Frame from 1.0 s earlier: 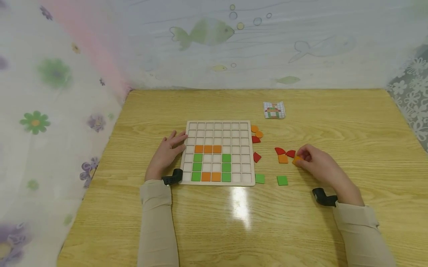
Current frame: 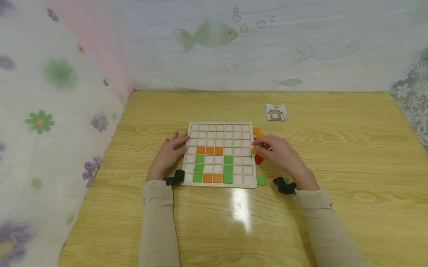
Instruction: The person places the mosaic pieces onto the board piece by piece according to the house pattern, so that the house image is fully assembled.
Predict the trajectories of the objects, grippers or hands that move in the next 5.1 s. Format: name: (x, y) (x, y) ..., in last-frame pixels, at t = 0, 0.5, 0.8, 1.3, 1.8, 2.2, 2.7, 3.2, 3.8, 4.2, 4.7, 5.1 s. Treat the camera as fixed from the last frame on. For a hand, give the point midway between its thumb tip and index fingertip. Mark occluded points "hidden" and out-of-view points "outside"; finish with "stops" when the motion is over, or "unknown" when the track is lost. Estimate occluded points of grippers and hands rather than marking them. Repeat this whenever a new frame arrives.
orange square tile: (255, 150) (242, 147) (236, 149) (228, 149) stops
red quarter-circle tile: (258, 159) (258, 159) (258, 159) (258, 159) (258, 159) (258, 159) (258, 159) (258, 159) (259, 159) (262, 158) (259, 153) (252, 150)
right hand: (252, 147) (239, 144) (234, 145) (227, 145) (227, 150) (226, 146) (235, 141) (255, 146) (256, 159) (258, 162) (253, 155) (247, 153)

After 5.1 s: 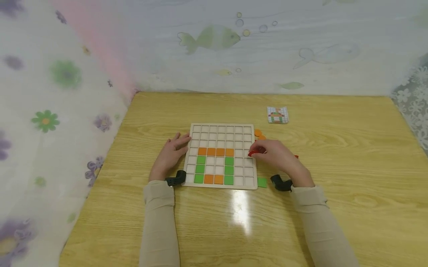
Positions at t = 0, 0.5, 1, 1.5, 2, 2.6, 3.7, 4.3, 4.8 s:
red quarter-circle tile: (253, 152) (231, 153) (219, 151) (206, 149) (198, 148) (193, 150) stops
right hand: (248, 155) (229, 153) (216, 150) (204, 146) (196, 146) (191, 147) stops

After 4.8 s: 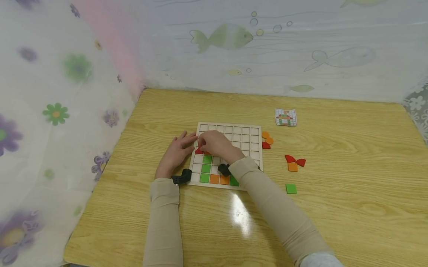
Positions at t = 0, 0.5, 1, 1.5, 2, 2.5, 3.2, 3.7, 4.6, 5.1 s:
red quarter-circle tile: (301, 162) (301, 162) (301, 162) (302, 162) (302, 161) (307, 158) (273, 152) (252, 151) (245, 154) (246, 155)
right hand: (198, 148) (205, 139) (231, 146) (269, 155) (297, 163) (299, 160) (269, 150) (250, 149) (243, 154) (245, 148)

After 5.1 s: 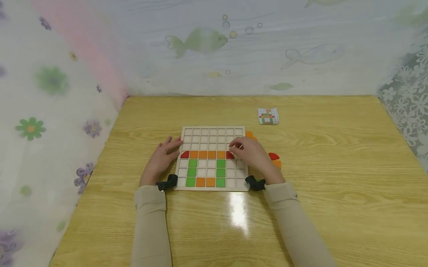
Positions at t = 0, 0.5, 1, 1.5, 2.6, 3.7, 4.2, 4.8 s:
green square tile: (275, 185) (275, 185) (275, 185) (275, 184) (264, 173) (222, 152) (216, 150) (206, 145)
right hand: (228, 149) (237, 151) (256, 165) (272, 183) (260, 173) (220, 150) (213, 147) (205, 142)

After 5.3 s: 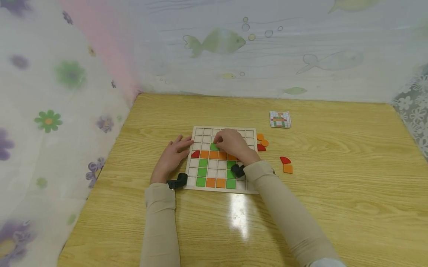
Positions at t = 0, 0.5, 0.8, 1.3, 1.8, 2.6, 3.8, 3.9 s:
green square tile: (265, 187) (265, 187) (265, 187) (265, 187) (265, 187) (266, 183) (256, 175) (254, 173)
right hand: (213, 144) (215, 142) (223, 149) (242, 162) (261, 179) (262, 184) (252, 174) (250, 172)

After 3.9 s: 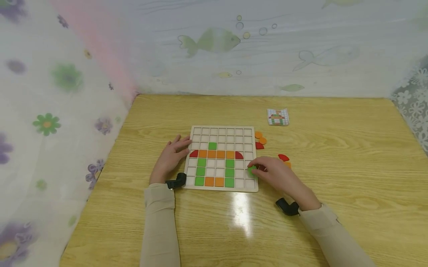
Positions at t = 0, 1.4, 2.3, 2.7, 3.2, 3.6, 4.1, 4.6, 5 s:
green square tile: (251, 171) (221, 145) stops
right hand: (248, 171) (219, 142) (220, 142) (227, 143) (248, 147) (265, 151) (279, 155) (280, 159) (277, 158)

